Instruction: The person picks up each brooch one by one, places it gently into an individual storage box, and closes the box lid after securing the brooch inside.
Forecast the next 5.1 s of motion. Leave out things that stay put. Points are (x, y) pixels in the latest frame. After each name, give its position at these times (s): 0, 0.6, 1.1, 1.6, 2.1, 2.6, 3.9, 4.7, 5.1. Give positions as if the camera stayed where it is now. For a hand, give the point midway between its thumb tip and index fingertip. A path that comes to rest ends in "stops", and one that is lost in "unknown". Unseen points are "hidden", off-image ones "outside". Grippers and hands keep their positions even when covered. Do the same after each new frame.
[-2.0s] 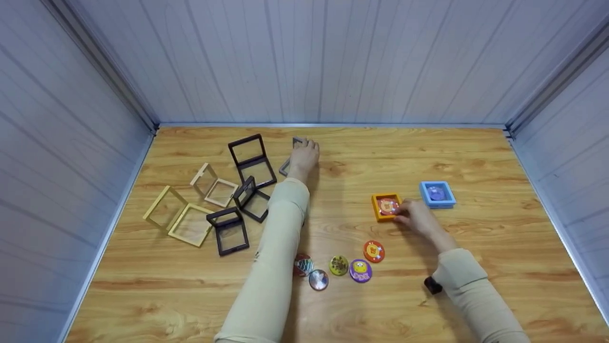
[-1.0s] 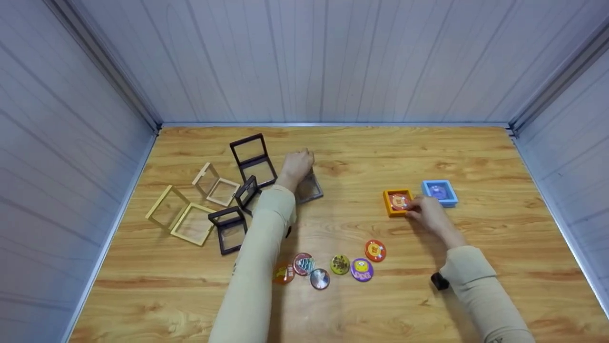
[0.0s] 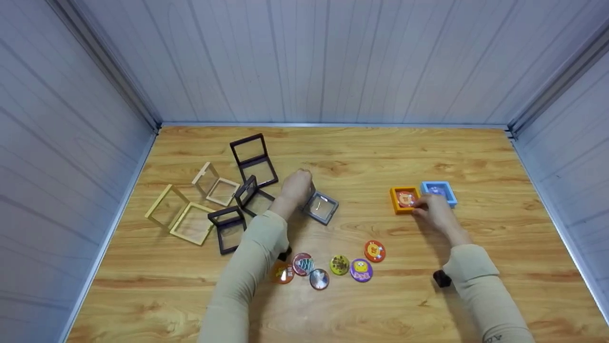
grey display box: (317, 203) (320, 214) (320, 221) stops
red brooch with yellow figure: (375, 251) (375, 251) (375, 251) (375, 251) (375, 251) (374, 251) (362, 238) (337, 227) (330, 227)
left hand: (305, 183) (306, 197) (305, 199) (302, 204) (298, 214) stops
right hand: (410, 206) (411, 205) (412, 206) (393, 226) (376, 243) (371, 248) (359, 237) (333, 225) (325, 225)

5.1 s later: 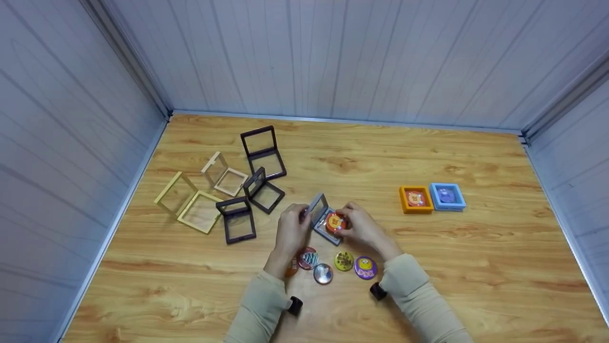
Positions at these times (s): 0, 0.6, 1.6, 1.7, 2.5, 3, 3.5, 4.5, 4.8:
left hand: (308, 209) (308, 209) (308, 209) (308, 209) (311, 212) (320, 220) (328, 228) (335, 238) (335, 239)
right hand: (332, 220) (328, 222) (341, 223) stops

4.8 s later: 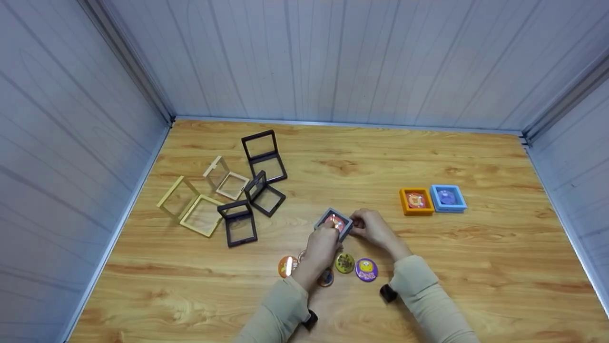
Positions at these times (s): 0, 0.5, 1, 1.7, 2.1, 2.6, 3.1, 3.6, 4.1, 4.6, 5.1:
grey display box: (333, 226) (333, 226) (334, 227) (335, 227) (343, 225) (357, 221) (368, 216) (377, 209) (380, 205) (382, 203) (383, 200)
red brooch with yellow figure: (334, 224) (334, 224) (335, 225) (335, 226) (344, 224) (358, 219) (369, 214) (377, 208) (380, 204) (382, 201) (383, 199)
black display box: (264, 194) (264, 194) (264, 194) (264, 194) (264, 194) (264, 194) (266, 194) (266, 194) (271, 196) (291, 205) (309, 213)
left hand: (335, 242) (334, 242) (337, 237) (310, 226) (284, 213) (250, 191) (245, 189) (244, 188) (251, 188) (270, 196) (291, 205)
right hand: (345, 225) (345, 225) (346, 221) (343, 230) (350, 230) (363, 226) (373, 222) (380, 216) (382, 212) (385, 210) (386, 208)

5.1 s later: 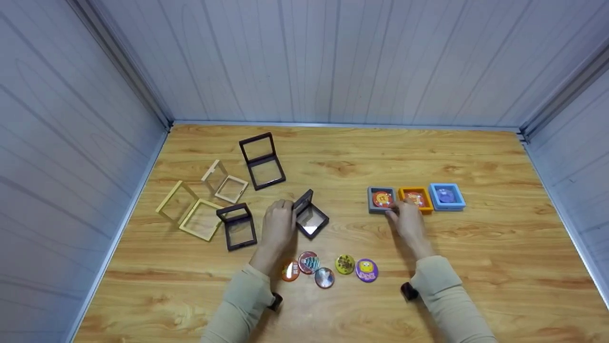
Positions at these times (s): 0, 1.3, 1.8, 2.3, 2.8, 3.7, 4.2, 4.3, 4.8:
black display box: (308, 214) (323, 225) stops
yellow-green brooch: (344, 264) (344, 264) (344, 264) (345, 264) (346, 263) (336, 238) (329, 230) stops
left hand: (290, 207) (306, 217) stops
right hand: (385, 208) (347, 249) (341, 261) (340, 264) (341, 262) (331, 237) (325, 229) (324, 229) (320, 228)

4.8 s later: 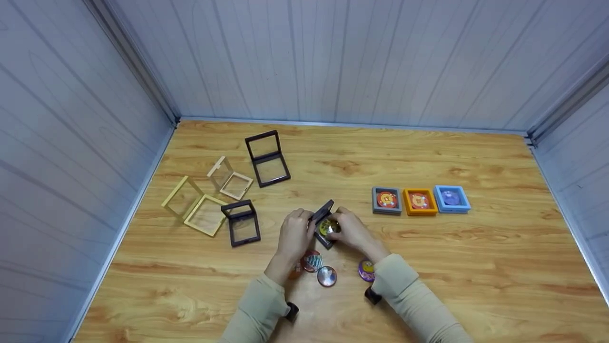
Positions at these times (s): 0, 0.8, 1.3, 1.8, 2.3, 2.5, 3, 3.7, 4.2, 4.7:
left hand: (311, 217) (312, 217) (313, 218) (318, 225) (324, 236) (325, 239) (323, 240) (320, 233) (281, 214) (243, 205)
right hand: (324, 227) (336, 228) (339, 229) (339, 229) (340, 230) (339, 229) (339, 230) (339, 230) (337, 230) (342, 228)

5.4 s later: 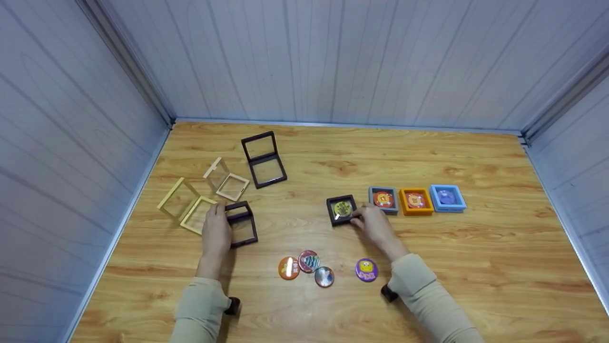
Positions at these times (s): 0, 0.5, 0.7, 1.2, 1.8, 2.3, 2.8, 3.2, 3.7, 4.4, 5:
black display box: (342, 210) (346, 202) (348, 200) stops
yellow-green brooch: (343, 209) (346, 201) (348, 199) stops
dark brown display box: (240, 224) (249, 225) (255, 225) (274, 226) (290, 226) (296, 225) stops
left hand: (220, 207) (229, 209) (235, 211) (254, 214) (271, 216) (278, 217) stops
right hand: (349, 217) (351, 210) (352, 208) (352, 207) (353, 205) (341, 213) (315, 241) (308, 257) (305, 259) (307, 260) (305, 251)

